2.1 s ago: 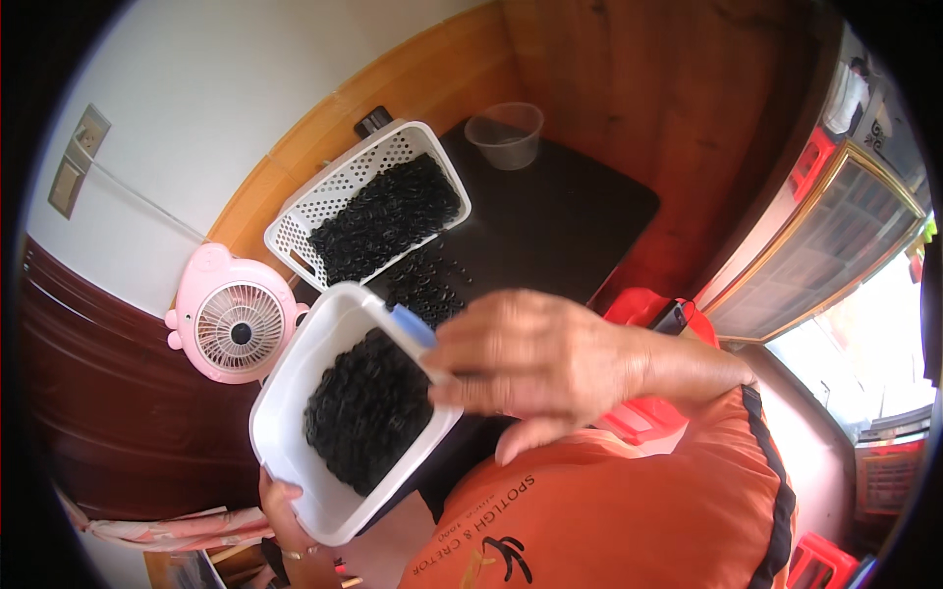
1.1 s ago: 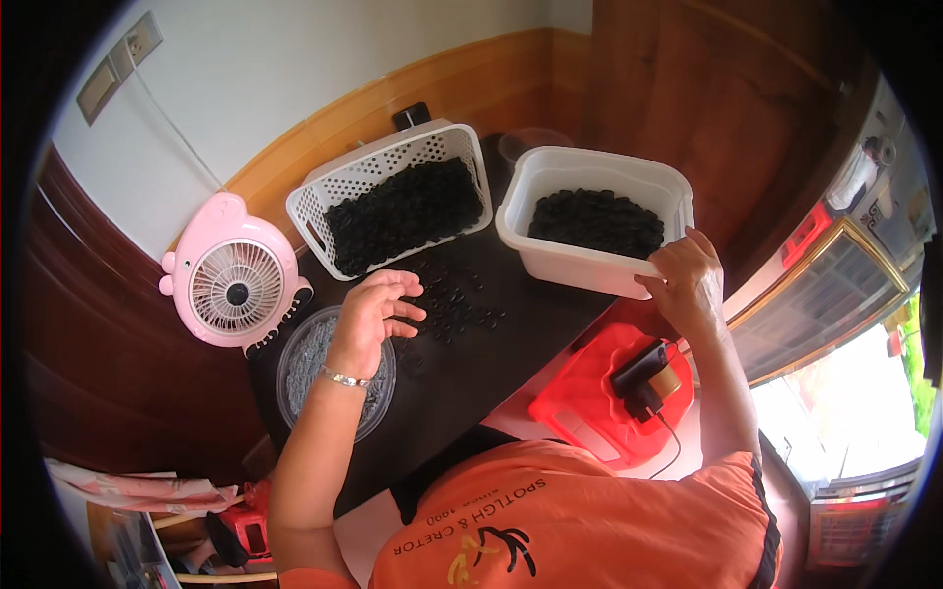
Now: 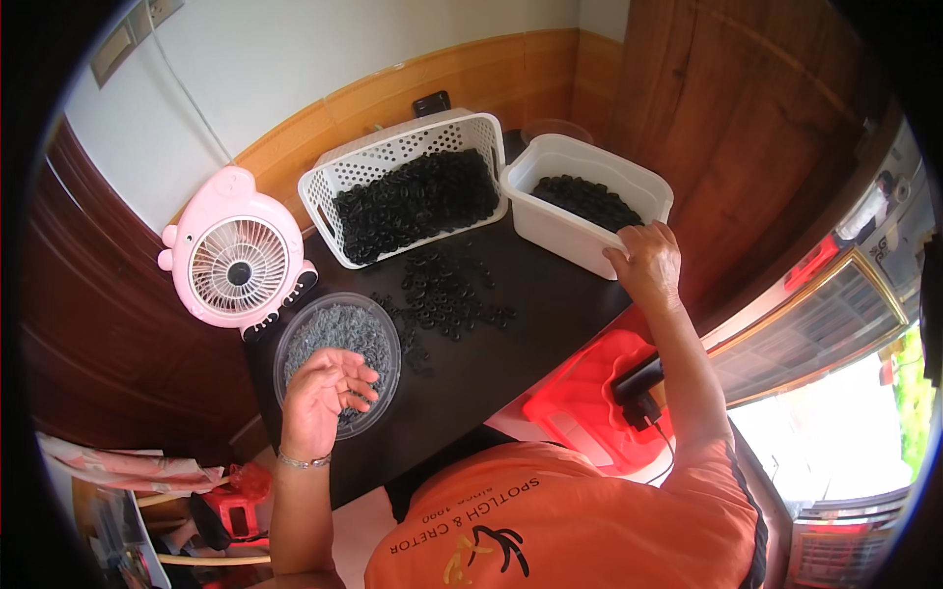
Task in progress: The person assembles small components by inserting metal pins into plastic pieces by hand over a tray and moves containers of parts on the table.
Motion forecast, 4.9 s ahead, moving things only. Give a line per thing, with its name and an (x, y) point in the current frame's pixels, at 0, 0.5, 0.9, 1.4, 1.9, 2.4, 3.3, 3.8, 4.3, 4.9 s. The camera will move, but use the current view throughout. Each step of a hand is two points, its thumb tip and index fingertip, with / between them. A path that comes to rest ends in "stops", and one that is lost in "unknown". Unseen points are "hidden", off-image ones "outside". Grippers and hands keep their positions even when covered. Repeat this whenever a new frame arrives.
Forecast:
left hand: (331, 366)/(354, 361) (324, 370)/(347, 366) (307, 274)/(314, 253) (334, 234)/(337, 224) (326, 227)/(332, 221) (327, 220)/(335, 220) (295, 326)/(310, 317) (321, 353)/(334, 344) (307, 340)/(317, 332) (310, 344)/(328, 339)
right hand: (612, 253)/(627, 247) (616, 246)/(631, 239) (594, 126)/(602, 127) (566, 135)/(576, 134) (567, 146)/(576, 154) (560, 144)/(573, 148) (519, 302)/(518, 287) (480, 278)/(482, 267) (434, 370)/(432, 356) (366, 330)/(359, 321)

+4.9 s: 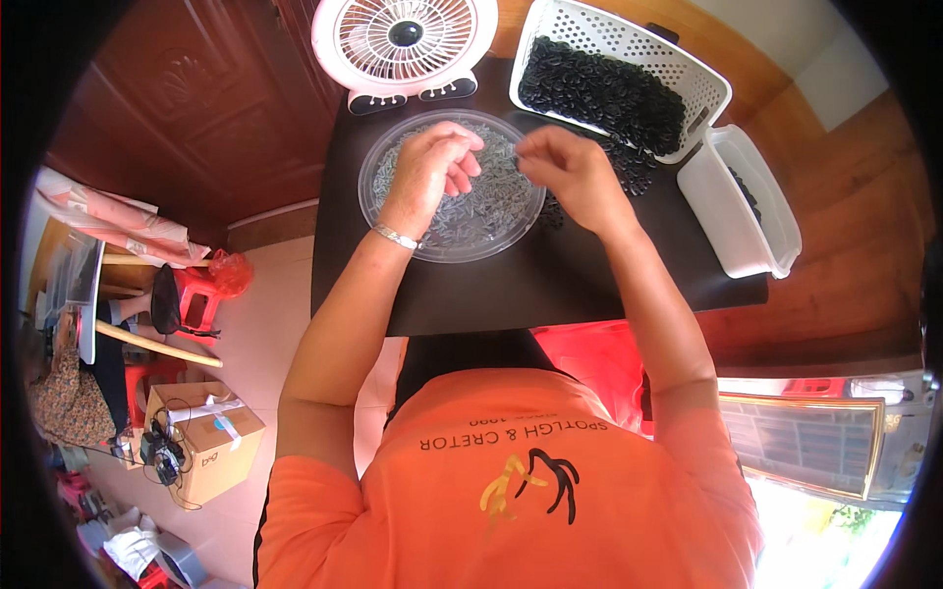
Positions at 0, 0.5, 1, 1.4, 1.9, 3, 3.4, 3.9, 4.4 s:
small black plastic piece: (517, 156) (452, 142) (448, 143) (430, 141) (423, 144) stops
left hand: (459, 140)/(477, 150) (448, 143)/(454, 160) (441, 145)/(451, 155) (422, 138)/(432, 147) (418, 139)/(424, 150) (408, 138)/(415, 150) (404, 133)/(412, 145) (407, 137)/(415, 146) (410, 140)/(416, 149)
right hand: (525, 166)/(521, 153) (459, 151)/(454, 142) (463, 150)/(465, 142) (472, 169)/(464, 158) (470, 215)/(468, 212) (464, 193)/(465, 186) (469, 213)/(466, 211) (462, 224)/(464, 224) (462, 224)/(458, 219)

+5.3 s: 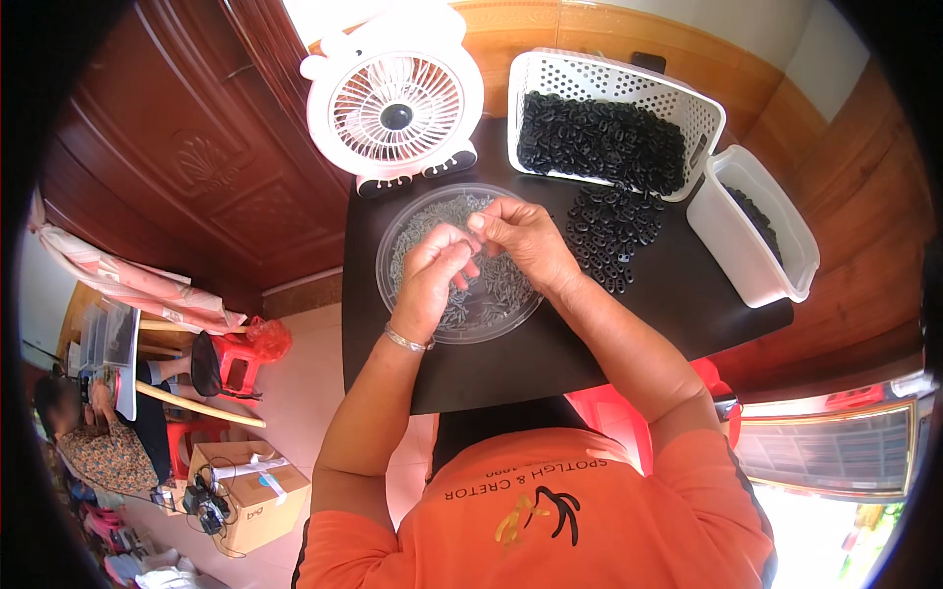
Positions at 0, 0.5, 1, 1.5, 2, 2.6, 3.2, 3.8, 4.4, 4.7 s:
small black plastic piece: (467, 241) (459, 238) (455, 240) (453, 240) (450, 234) (459, 243) (444, 238) (445, 237) (454, 240) (453, 238)
small metal pin: (471, 233) (468, 229) (458, 237) (457, 239) (457, 231) (462, 242) (447, 240) (448, 238) (457, 241) (456, 240)
black oval plastic shell: hidden hidden hidden hidden hidden hidden hidden hidden (510, 204) (481, 220)
left hand: (465, 245)/(473, 251) (454, 241)/(461, 252) (444, 238)/(456, 245) (441, 238)/(452, 248) (447, 237)/(452, 251) (457, 243)/(461, 256) (438, 235)/(444, 250) (438, 236)/(447, 248) (445, 236)/(456, 248) (446, 238)/(456, 248)
right hand: (474, 218)/(479, 233) (472, 217)/(476, 236) (467, 228)/(473, 247) (463, 240)/(463, 245) (468, 235)/(464, 238) (473, 245)/(474, 248) (545, 182)/(542, 181) (577, 215)/(576, 206) (518, 205)/(511, 193) (489, 220)/(483, 210)

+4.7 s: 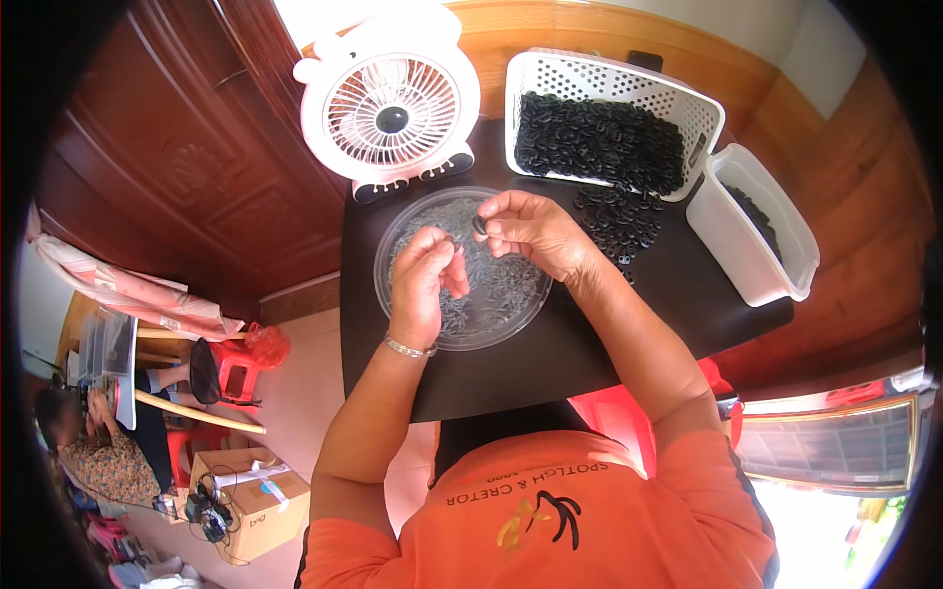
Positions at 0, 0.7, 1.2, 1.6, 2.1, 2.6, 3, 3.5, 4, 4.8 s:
black oval plastic shell: (480, 224) (470, 231) (467, 234) (465, 236) (454, 242) (460, 248) (460, 249) (462, 254) (457, 258) (454, 253)
right hand: (488, 224)/(483, 213) (478, 235)/(474, 221) (477, 244)/(472, 226) (477, 243)/(471, 227) (458, 265)/(457, 242) (464, 269)/(461, 238) (460, 270)/(460, 239) (459, 273)/(458, 242) (460, 271)/(460, 250) (455, 267)/(452, 250)

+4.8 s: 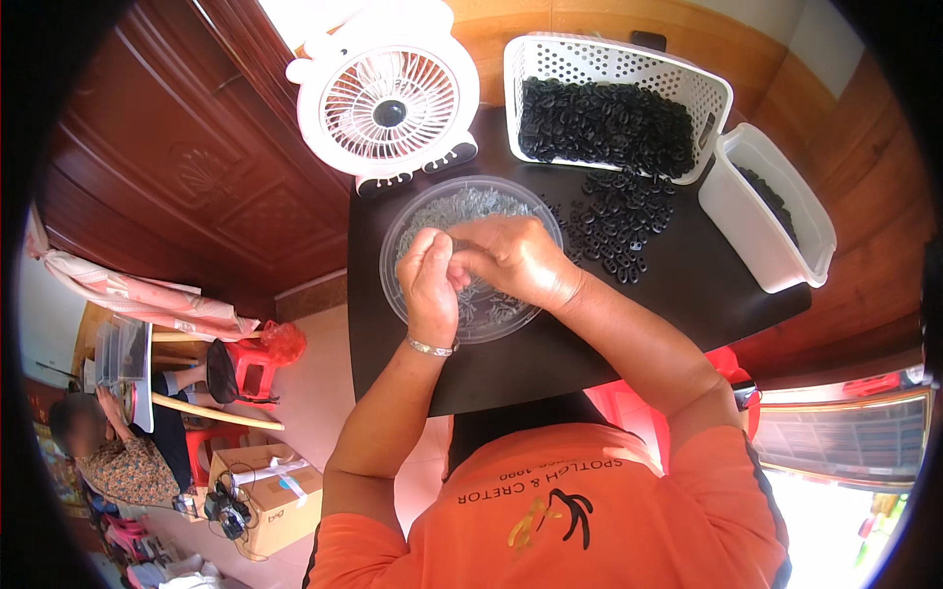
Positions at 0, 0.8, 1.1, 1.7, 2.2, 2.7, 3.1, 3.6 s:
small black plastic piece: hidden hidden hidden hidden hidden hidden (583, 252) (485, 236)
left hand: (443, 235)/(456, 253) (456, 234)/(466, 249) (457, 233)/(466, 249) (462, 235)/(469, 250) (468, 238)/(471, 253) (467, 237)/(474, 250) (476, 238)/(483, 252) (480, 242)/(487, 254)
right hand: (461, 259)/(456, 241) (777, 145)/(797, 135) (736, 192)/(748, 182) (732, 184)/(739, 174) (738, 191)/(744, 178) (591, 284)/(595, 268) (587, 245)/(594, 242) (486, 240)/(494, 246)

